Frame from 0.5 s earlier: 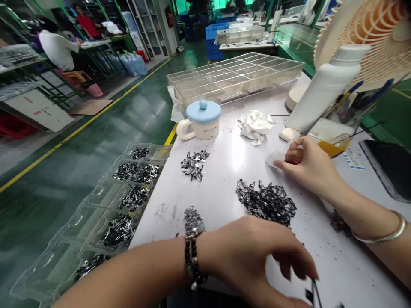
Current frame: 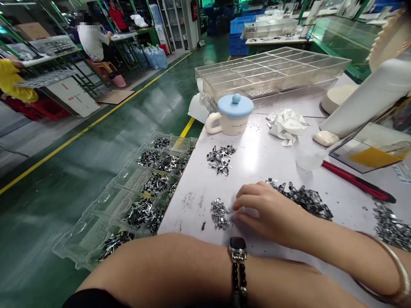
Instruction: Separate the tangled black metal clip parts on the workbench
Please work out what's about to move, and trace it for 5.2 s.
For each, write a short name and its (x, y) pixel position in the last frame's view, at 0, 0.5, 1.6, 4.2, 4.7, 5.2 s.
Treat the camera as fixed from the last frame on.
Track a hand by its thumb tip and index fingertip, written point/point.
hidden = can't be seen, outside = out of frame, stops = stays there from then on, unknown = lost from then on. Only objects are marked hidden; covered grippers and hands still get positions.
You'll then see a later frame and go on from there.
black metal clip part: hidden hidden (327, 221) (336, 232) stops
right hand: (239, 213)/(235, 214) (274, 195)/(269, 194) (330, 225)/(332, 222) unknown

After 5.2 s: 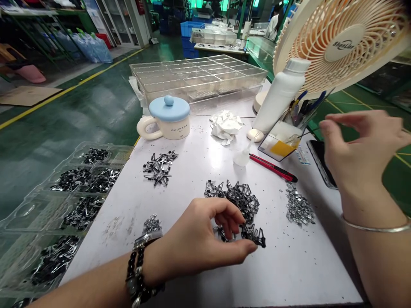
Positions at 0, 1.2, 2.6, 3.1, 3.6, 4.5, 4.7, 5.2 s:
black metal clip part: (247, 232) (247, 233) hidden (244, 217) (240, 219) (244, 221) stops
right hand: (325, 125)/(326, 112) (289, 188)/(291, 190) (264, 210)/(268, 212) (265, 212)/(266, 213) (258, 221)/(259, 219) (255, 220)/(254, 216) stops

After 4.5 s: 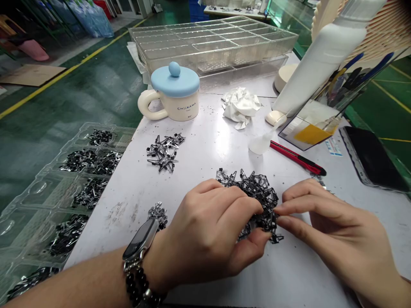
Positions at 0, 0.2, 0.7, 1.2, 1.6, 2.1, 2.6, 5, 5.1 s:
black metal clip part: (267, 221) (267, 221) (268, 222) (268, 222) (275, 227) (286, 224) (313, 231) (285, 214) (285, 214)
left hand: (263, 227)/(259, 216) (262, 225)/(259, 214) (264, 225)/(262, 215) (262, 226)/(255, 213) (266, 229)/(267, 219) (270, 232)/(273, 218) (291, 250)/(285, 214) (262, 202)/(258, 213) (262, 203)/(258, 212)
right hand: (278, 219)/(278, 215) (277, 217)/(276, 213) (278, 218)/(277, 214) (277, 220)/(279, 215) (280, 228)/(287, 225) (290, 235)/(293, 202) (287, 237)/(292, 221) (362, 147)/(391, 121) (347, 151)/(374, 131)

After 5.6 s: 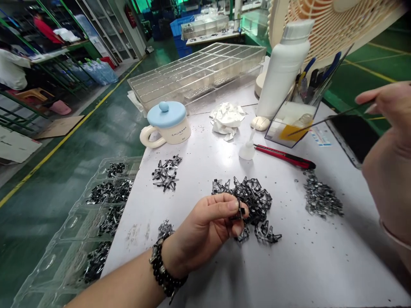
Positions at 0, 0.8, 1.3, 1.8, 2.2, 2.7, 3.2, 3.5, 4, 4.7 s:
thin black rod tool: (290, 151) (317, 104) hidden hidden hidden hidden hidden hidden hidden hidden
black metal clip part: (241, 210) (243, 212) (248, 217) (248, 217) (223, 200) (201, 185) (185, 174) stops
black metal clip part: hidden hidden hidden hidden hidden (168, 181) (236, 205) (242, 203) (247, 208) (248, 214)
left hand: (240, 206)/(239, 217) (244, 208)/(242, 215) (250, 217)/(248, 216) (252, 220)/(243, 218) (210, 181)/(205, 173) (168, 185)/(163, 189) (232, 207)/(229, 210) (249, 216)/(240, 209) (250, 225)/(247, 197) (253, 228)/(248, 204)

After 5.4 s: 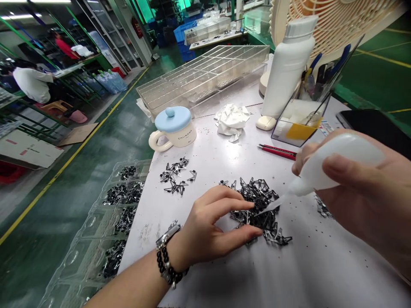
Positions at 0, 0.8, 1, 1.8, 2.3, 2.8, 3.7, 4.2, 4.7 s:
translucent glue squeeze bottle: (337, 163) (329, 168) (331, 168) (340, 160) (345, 152) (261, 154) stops
black metal clip part: (252, 216) (253, 217) (253, 217) (250, 217) (249, 217) outside hidden hidden (279, 257)
left hand: (263, 234)/(257, 208) (264, 235)/(258, 208) (265, 236)/(260, 208) (264, 233)/(256, 207) (262, 233)/(256, 208) outside outside unknown
right hand: (319, 156)/(313, 160) (308, 163)/(306, 162) (311, 161)/(311, 162) (314, 152)/(315, 159) (328, 139)/(328, 150) (256, 159)/(269, 147) (173, 224)/(172, 228) (250, 225)/(248, 200) (284, 218)/(279, 202)

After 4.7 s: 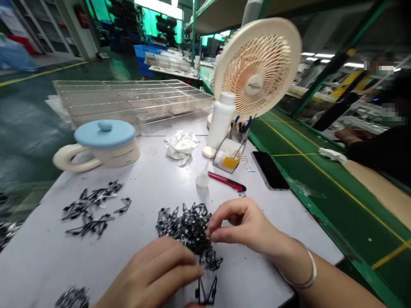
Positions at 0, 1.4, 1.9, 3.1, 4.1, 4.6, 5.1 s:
black metal clip part: (205, 291) (191, 257) (193, 258) (192, 259) (192, 266) (192, 267) (193, 271)
left hand: (199, 297)/(206, 276) (191, 267)/(186, 250) (192, 268)/(186, 253) (193, 270)/(190, 251) (200, 284)/(190, 259) (201, 288)/(190, 265) (199, 293)/(187, 262)
right hand: (212, 245)/(210, 230) (196, 260)/(197, 255) (199, 261)/(199, 253) (199, 258)/(197, 261) unknown

